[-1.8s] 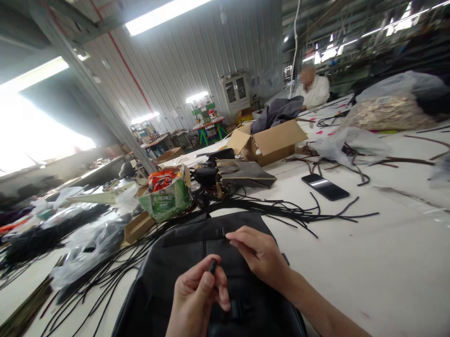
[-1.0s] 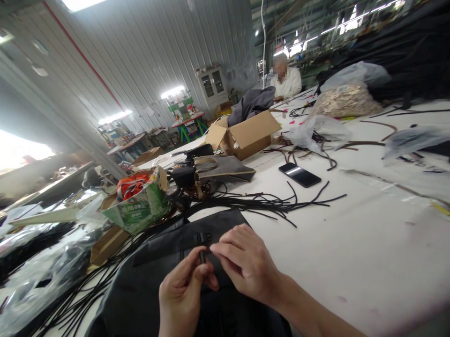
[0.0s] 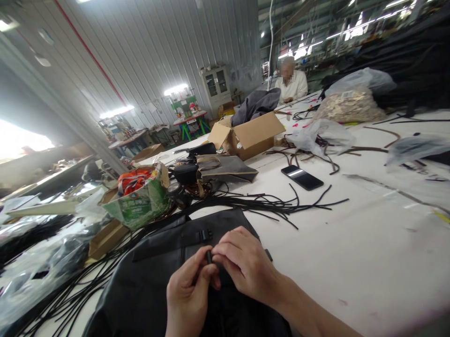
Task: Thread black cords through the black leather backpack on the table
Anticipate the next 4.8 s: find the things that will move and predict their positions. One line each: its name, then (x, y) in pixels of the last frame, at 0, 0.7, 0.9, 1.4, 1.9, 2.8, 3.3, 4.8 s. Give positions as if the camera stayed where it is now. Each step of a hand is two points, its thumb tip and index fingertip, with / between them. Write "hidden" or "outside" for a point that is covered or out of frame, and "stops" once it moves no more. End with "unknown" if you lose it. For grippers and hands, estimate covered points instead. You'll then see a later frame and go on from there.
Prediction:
small black plastic cord toggle: (209, 257) (191, 251) (190, 251) (197, 258) (200, 262) (200, 262) stops
thin black cord: (212, 256) (241, 256) (231, 255) (209, 253) (207, 258) (206, 257) (205, 263) (209, 254)
left hand: (213, 264)/(211, 250) (195, 258)/(191, 243) (193, 258)/(190, 244) (198, 266)/(197, 249) (201, 269)/(200, 253) stops
right hand: (216, 256)/(215, 257) (218, 263)/(216, 258) (200, 308)/(204, 292) (223, 261)/(212, 266) (217, 263)/(211, 266) (218, 261)/(210, 264) (216, 263)/(206, 264) (218, 263)/(206, 264)

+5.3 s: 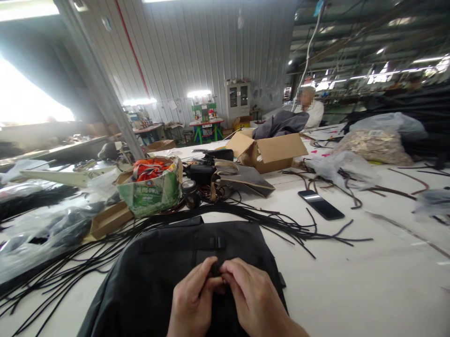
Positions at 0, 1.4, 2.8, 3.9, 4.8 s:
small black plastic cord toggle: (216, 269) (216, 273) (218, 269) hidden (230, 290)
thin black cord: (221, 269) (230, 263) (229, 257) (216, 293) (213, 293)
left hand: (211, 277)/(219, 260) (214, 280)/(221, 262) (224, 288)/(213, 246) (215, 290)/(206, 322) (195, 291)/(190, 317)
right hand: (231, 272)/(222, 277) (232, 280)/(220, 276) (237, 274)/(224, 275) (213, 325)/(207, 285) (232, 301)/(227, 280)

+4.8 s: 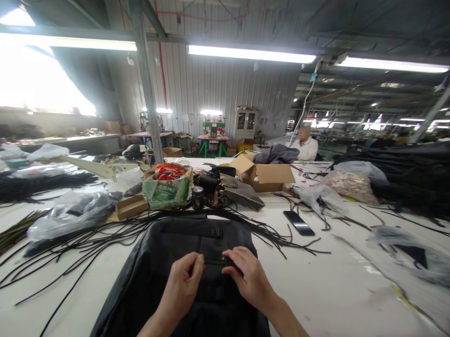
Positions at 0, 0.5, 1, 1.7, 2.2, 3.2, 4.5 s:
small black plastic cord toggle: (224, 261) (234, 262) (237, 261) (236, 263) (239, 264) (238, 263) (235, 261)
thin black cord: (213, 261) (214, 257) (224, 260) (222, 261) (219, 261) (218, 259) (215, 251)
left hand: (203, 256)/(195, 276) (195, 247)/(191, 268) (188, 244)/(192, 244) (207, 252)/(209, 268) (187, 252)/(180, 240) (194, 260)/(197, 265) (185, 249)/(191, 250)
right hand: (225, 268)/(223, 255) (234, 266)/(232, 257) stops

